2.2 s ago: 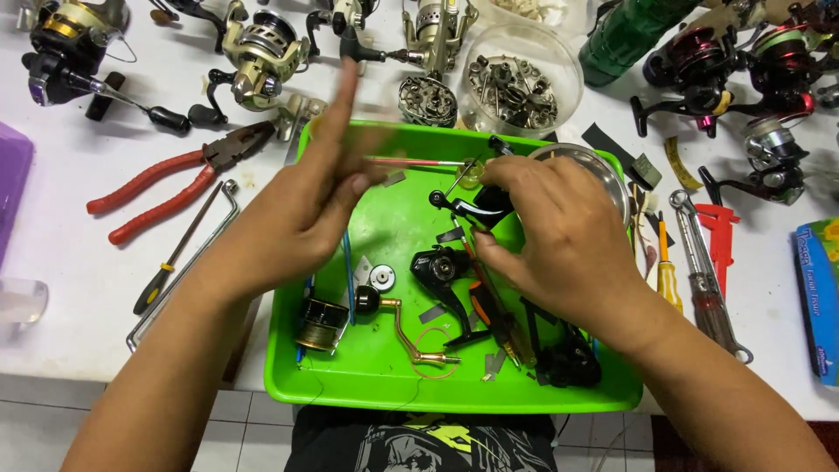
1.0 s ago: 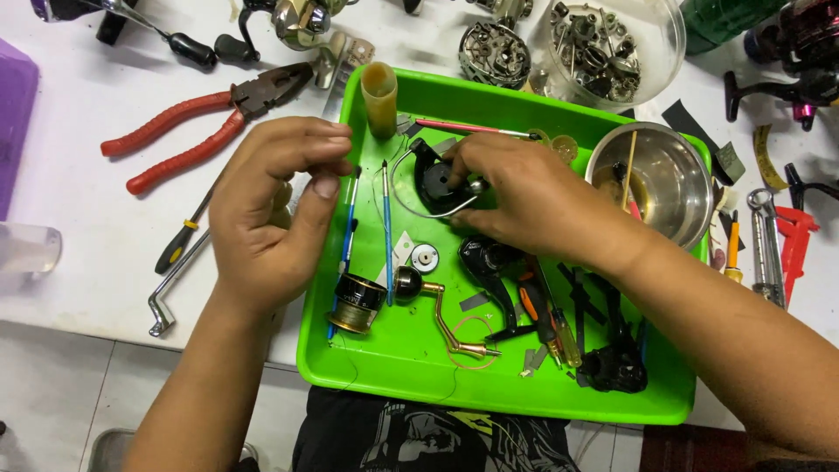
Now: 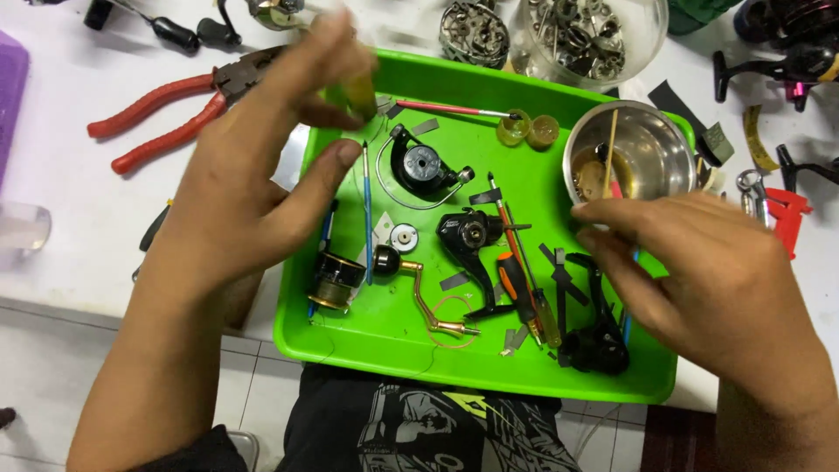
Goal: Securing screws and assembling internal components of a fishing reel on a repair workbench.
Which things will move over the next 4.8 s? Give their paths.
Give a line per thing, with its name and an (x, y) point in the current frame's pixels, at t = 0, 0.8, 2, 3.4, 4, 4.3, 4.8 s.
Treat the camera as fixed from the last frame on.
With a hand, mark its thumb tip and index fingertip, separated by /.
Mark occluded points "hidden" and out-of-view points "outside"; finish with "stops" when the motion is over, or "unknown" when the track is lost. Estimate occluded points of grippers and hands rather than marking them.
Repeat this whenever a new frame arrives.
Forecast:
black reel rotor with wire bail: (419, 167) (415, 155) (387, 318) stops
black reel body with shaft: (465, 236) (465, 236) (465, 236) (543, 94) (486, 61) (477, 53) (458, 54)
left hand: (352, 143)/(335, 22) (248, 194)/(296, 169) (474, 218)/(483, 161) (584, 88)/(604, 36) (517, 29)/outside (509, 23)/outside (487, 22)/outside
right hand: (588, 240)/(584, 218) (454, 157)/(439, 167) (661, 192)/(682, 121) outside (684, 259)/(668, 254) (684, 334)/(680, 308) (715, 294)/(734, 278)

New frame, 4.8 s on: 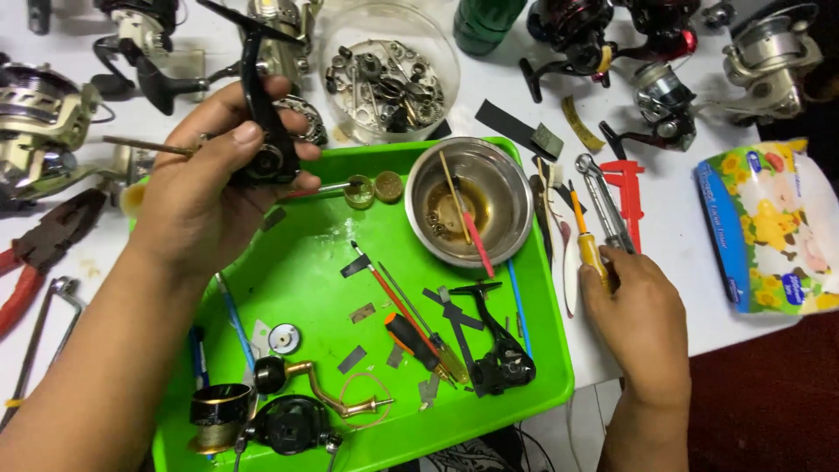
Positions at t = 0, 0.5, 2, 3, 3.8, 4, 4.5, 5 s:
black reel body with shaft: (262, 151) (264, 147) (201, 110) (191, 115) (170, 109) (178, 114) (180, 111) (173, 115)
yellow screwdriver with orange shaft: (587, 241) (701, 202) (579, 258) stops
red-orange paintbrush: (395, 299) (395, 299) (395, 299) (402, 283) (479, 164) (478, 169) (503, 187) (615, 210)
left hand: (257, 135)/(281, 88) (240, 128)/(285, 80) (251, 119)/(197, 62) (229, 113)/(162, 27) (214, 114)/(147, 15) (220, 116)/(153, 16) (222, 118)/(154, 23) (222, 123)/(148, 20)
right hand: (587, 271)/(600, 249) (709, 238)/(718, 205) (620, 252)/(637, 245) (397, 291)/(404, 285) (490, 142)/(485, 106) (488, 149)/(485, 119) (512, 162)/(493, 139) (633, 169)/(625, 146)

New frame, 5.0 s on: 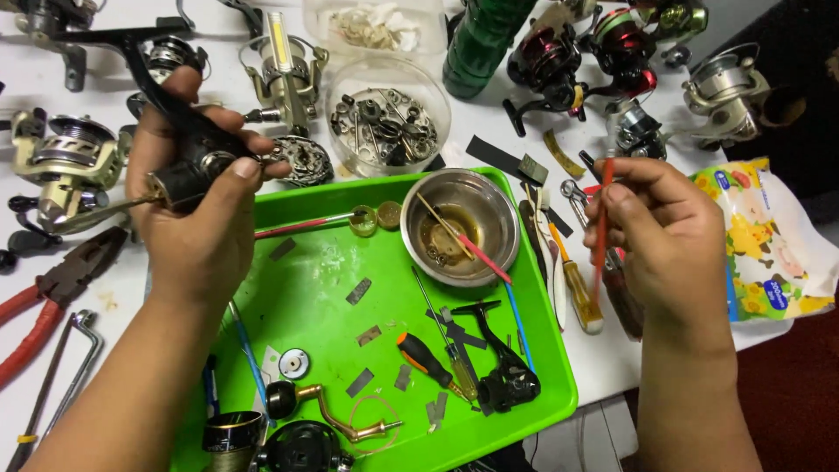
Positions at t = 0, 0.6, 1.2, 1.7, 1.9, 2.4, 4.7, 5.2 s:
black reel body with shaft: (203, 157) (205, 157) (209, 162) (204, 163) (194, 161) (198, 161) (209, 157) (207, 176)
red-orange paintbrush: (602, 229) (500, 215) (498, 212) (514, 212) stops
left hand: (250, 163)/(190, 79) (246, 163)/(185, 84) (248, 163)/(189, 87) (249, 163)/(182, 79) (239, 171)/(183, 94) (239, 174)/(184, 98) (247, 163)/(211, 126) (203, 184)/(199, 155)
right hand: (612, 190)/(602, 170) (486, 226)/(481, 209) (483, 209)/(481, 191) (737, 198)/(774, 164) (664, 261)/(678, 226) (660, 257)/(671, 231) unknown

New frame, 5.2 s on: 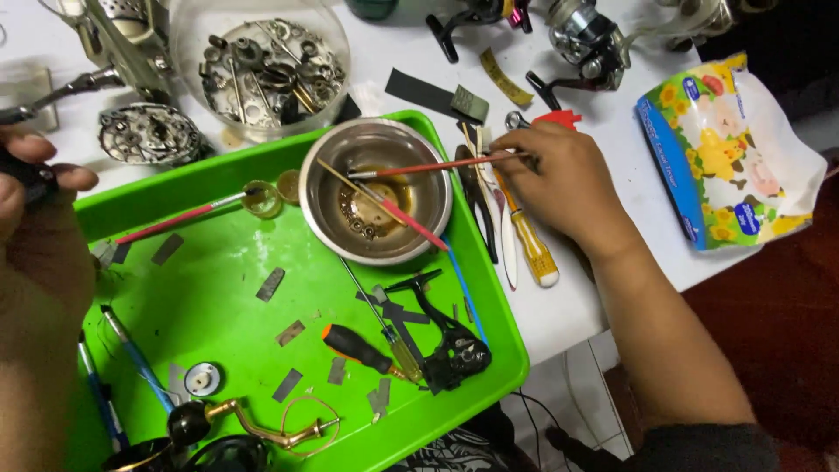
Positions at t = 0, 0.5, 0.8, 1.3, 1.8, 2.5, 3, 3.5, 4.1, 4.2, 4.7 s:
black reel body with shaft: (21, 177) outside outside outside outside outside (30, 185) (66, 203) (46, 223) stops
yellow screwdriver with orange shaft: (520, 223) (520, 223) (520, 223) (520, 223) (520, 223) (521, 220) (593, 207) (440, 208) (283, 234) (283, 233) (296, 225)
thin wooden stick: hidden hidden (518, 119) (442, 117) (450, 154) (420, 164) stops
left hand: (15, 188)/(1, 150) (12, 197)/outside (16, 187)/outside (16, 187)/outside (26, 189)/outside (67, 197)/(30, 122) (102, 209)/(26, 78) (148, 236)/(68, 104) (129, 230)/(64, 135) (128, 230)/(62, 133) (125, 225)/(52, 120)
right hand: (500, 155)/(492, 150) (472, 135)/(476, 147) (538, 62)/(532, 58) (468, 90)/(474, 82) (506, 132)/(510, 98) (531, 252)/(536, 221) (606, 230)/(610, 207) (455, 248)/(449, 185) (283, 270)/(271, 229) (281, 268)/(270, 231) (299, 262)/(285, 219)

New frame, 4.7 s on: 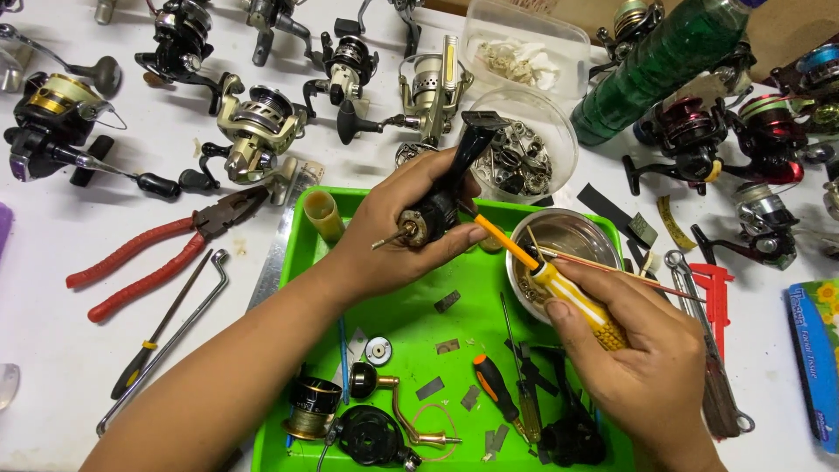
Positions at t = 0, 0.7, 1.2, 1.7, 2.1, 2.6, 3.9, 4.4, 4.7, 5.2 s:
black reel body with shaft: (435, 210) (440, 212) (443, 211) (445, 213) (446, 215) (470, 231) (537, 252) (534, 251) (526, 224) (514, 200)
yellow screwdriver with orange shaft: (547, 274) (543, 272) (537, 271) (544, 269) (546, 269) (588, 277) (655, 305) (659, 299) (661, 306) (659, 306)
left hand: (482, 232)/(480, 160) (482, 232)/(479, 156) (474, 234)/(478, 163) (477, 235)/(482, 165) (477, 235)/(483, 166) (490, 257)/(503, 174) (547, 285)/(571, 217) (546, 283)/(566, 213) (546, 258)/(551, 191) (531, 209)/(536, 156)
right hand: (558, 302)/(559, 268) (544, 291)/(556, 254) (544, 293)/(548, 263) (550, 291)/(555, 260) (546, 294)/(551, 254) (598, 301)/(587, 266) (647, 329)/(645, 301) (656, 322)/(656, 296) (658, 329)/(658, 305) (654, 328)/(655, 304)

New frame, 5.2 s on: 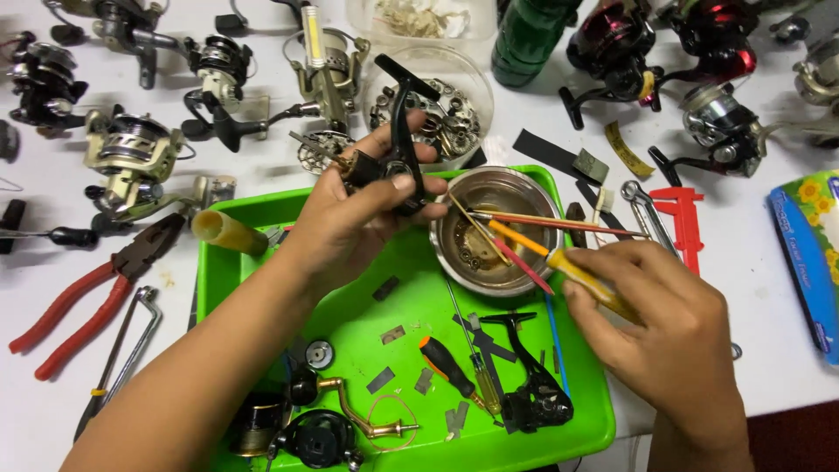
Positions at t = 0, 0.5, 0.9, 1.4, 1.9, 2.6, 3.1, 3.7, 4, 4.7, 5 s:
black reel body with shaft: (397, 174) (383, 184) (390, 195) (395, 198) (420, 208) (423, 201) (424, 200) (425, 201) (425, 199) (432, 205) (432, 204)
yellow screwdriver with orange shaft: (558, 260) (521, 266) (512, 267) (507, 267) (521, 272) (538, 233) (540, 234) (538, 228) (540, 229) (551, 240) (547, 245)
left hand: (406, 183)/(418, 120) (365, 148)/(410, 114) (388, 168)/(420, 127) (396, 177)/(424, 132) (445, 221)/(451, 161) (439, 216)/(440, 151) (439, 216)/(438, 151) (439, 216)/(429, 149) (437, 213)/(433, 149) (447, 220)/(441, 152) (445, 218)/(441, 153)
right hand: (574, 280)/(571, 253) (537, 287)/(535, 260) (527, 287)/(524, 261) (522, 287)/(517, 259) (525, 299)/(526, 254) (551, 256)/(541, 213) (567, 234)/(549, 203) (580, 238)/(582, 190) (590, 232)/(583, 184) (584, 259)/(581, 202) (618, 219)/(588, 193)

